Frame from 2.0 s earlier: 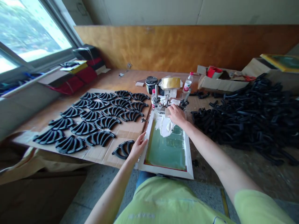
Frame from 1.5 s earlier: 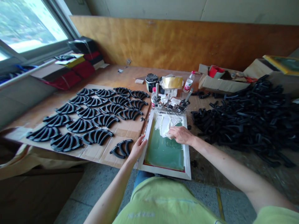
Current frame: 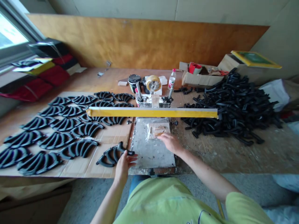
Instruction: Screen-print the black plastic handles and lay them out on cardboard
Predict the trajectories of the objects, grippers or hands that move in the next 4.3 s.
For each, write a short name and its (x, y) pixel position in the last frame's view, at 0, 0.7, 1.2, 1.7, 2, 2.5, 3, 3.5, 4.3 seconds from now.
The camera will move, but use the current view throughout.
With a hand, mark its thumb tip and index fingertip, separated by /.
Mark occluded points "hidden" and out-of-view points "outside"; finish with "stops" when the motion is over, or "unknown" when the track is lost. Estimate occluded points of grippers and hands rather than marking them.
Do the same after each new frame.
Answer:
screen-printing frame with green mesh: (153, 113) (153, 113) (156, 111) (153, 137) (153, 144) (153, 145) (153, 144) (157, 112) (138, 107)
small wooden squeegee: (155, 101) (155, 101) (155, 101) (155, 101) (152, 112) (156, 129) (154, 115) (154, 101) (154, 101)
curved black plastic handle: (103, 161) (97, 163) stops
curved black plastic handle: (125, 150) (117, 151) stops
curved black plastic handle: hidden (200, 124) (156, 131) hidden hidden hidden hidden (157, 130) (115, 154)
left hand: (127, 152)/(133, 155) (103, 161)/(104, 170) (113, 110)/(122, 112) (119, 127)/(128, 128) (133, 143)/(132, 137) (133, 142)/(133, 139) (131, 141)/(132, 136) (117, 108)/(126, 107) (114, 154)/(117, 159)
right hand: (165, 139)/(159, 138) (193, 124)/(197, 123) (161, 131)/(156, 131) (175, 120)/(172, 120) (156, 115)/(154, 108) (159, 131)/(157, 134) (153, 120)/(149, 112) (165, 129)/(164, 126) (122, 160)/(117, 157)

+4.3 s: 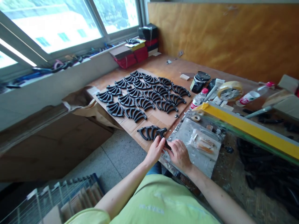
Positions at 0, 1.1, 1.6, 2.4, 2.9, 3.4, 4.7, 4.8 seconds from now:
curved black plastic handle: (142, 133) (136, 133) (136, 131) (143, 121) (149, 112) hidden (150, 113) (150, 113)
curved black plastic handle: (146, 133) (141, 133) (141, 130) (148, 121) (153, 111) hidden (153, 114) (153, 114)
curved black plastic handle: (150, 133) (146, 132) (147, 130) (153, 121) (157, 112) hidden (157, 114) (157, 114)
curved black plastic handle: (155, 131) (151, 131) (153, 129) (160, 123) hidden hidden (160, 116) (160, 116)
curved black plastic handle: (164, 139) (156, 129) (159, 129) (166, 125) hidden hidden (165, 118) (165, 118)
curved black plastic handle: hidden hidden hidden hidden hidden (262, 142) (238, 163) (215, 148)
left hand: (165, 139)/(163, 143) (139, 135)/(139, 138) (146, 137)/(144, 132) (156, 127)/(156, 125) (158, 119)/(159, 115) (158, 132)/(157, 130) (167, 138)/(167, 137) (172, 136)/(172, 134)
right hand: (167, 148)/(164, 143) (152, 135)/(154, 132) (149, 136)/(151, 134) (158, 129)/(156, 127) unknown

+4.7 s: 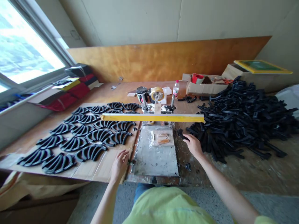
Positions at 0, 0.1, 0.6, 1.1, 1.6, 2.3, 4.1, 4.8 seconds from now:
screen-printing frame with green mesh: (154, 118) (154, 118) (156, 117) (155, 141) (158, 149) (159, 151) (161, 119) (161, 119)
small wooden squeegee: (156, 109) (156, 109) (156, 109) (156, 109) (158, 121) (154, 132) (152, 110) (152, 110)
curved black plastic handle: (184, 136) (166, 136) (157, 137) hidden hidden hidden hidden hidden
curved black plastic handle: hidden hidden hidden hidden hidden hidden (195, 131) (185, 133)
left hand: (129, 154)/(130, 152) (131, 148)/(133, 147) (123, 117)/(133, 117) (126, 130)/(134, 132) (138, 145)/(138, 141) (137, 145)/(138, 141) unknown
right hand: (185, 139)/(181, 135) (171, 139)/(167, 136) (163, 140)/(158, 137) (178, 127)/(175, 127) (158, 124)/(158, 123) (161, 136)/(158, 137) (200, 134)/(199, 129) (187, 138)/(189, 137)

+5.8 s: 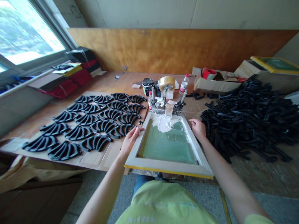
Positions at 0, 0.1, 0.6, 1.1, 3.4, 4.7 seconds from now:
small wooden squeegee: (169, 111) (169, 111) (165, 134) (165, 127) (169, 109) (167, 113)
left hand: (140, 129)/(144, 130) (145, 137)/(144, 132) (146, 140)/(145, 135) (146, 140)/(145, 135) (136, 125)/(144, 128) (143, 137)/(144, 132)
right hand: (190, 122)/(185, 119) (180, 116)/(179, 109) (168, 135)/(166, 137) (165, 131)/(163, 128) (187, 125)/(183, 127) (168, 115)/(166, 106)

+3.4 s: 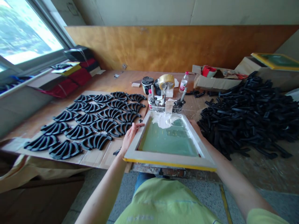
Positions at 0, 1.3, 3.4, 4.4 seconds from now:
screen-printing frame with green mesh: (167, 137) (165, 143) (168, 132) (164, 143)
small wooden squeegee: (169, 107) (167, 111) (169, 105) (165, 131)
left hand: (136, 123)/(144, 126) (143, 135)/(144, 130) (133, 119)/(143, 121) (145, 139)/(145, 136)
right hand: (187, 123)/(183, 125) (168, 113)/(166, 104) unknown

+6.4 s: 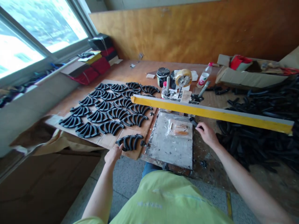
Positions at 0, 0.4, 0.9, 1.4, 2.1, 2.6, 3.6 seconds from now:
screen-printing frame with green mesh: (194, 110) (194, 110) (177, 141) (174, 140) (174, 141) (191, 108) (191, 99)
small wooden squeegee: (185, 97) (185, 97) (185, 97) (176, 125) (179, 120) (184, 95) hidden
curved black plastic handle: (121, 143) (119, 144) (119, 144) (119, 144) (119, 144) (119, 144) (107, 147)
curved black plastic handle: (195, 123) (177, 128) hidden hidden hidden (179, 128) (136, 140)
left hand: (125, 142)/(125, 147) (147, 111)/(149, 115) (152, 125)/(155, 125) (155, 134)/(154, 129) (155, 133)/(154, 129) (150, 101)/(157, 101) (116, 147)/(118, 154)
right hand: (197, 128)/(197, 127) (182, 130)/(177, 128) (201, 116)/(199, 110) (180, 127)/(177, 127) (177, 123)/(175, 118) (194, 121)/(195, 119) (129, 154)/(130, 148)

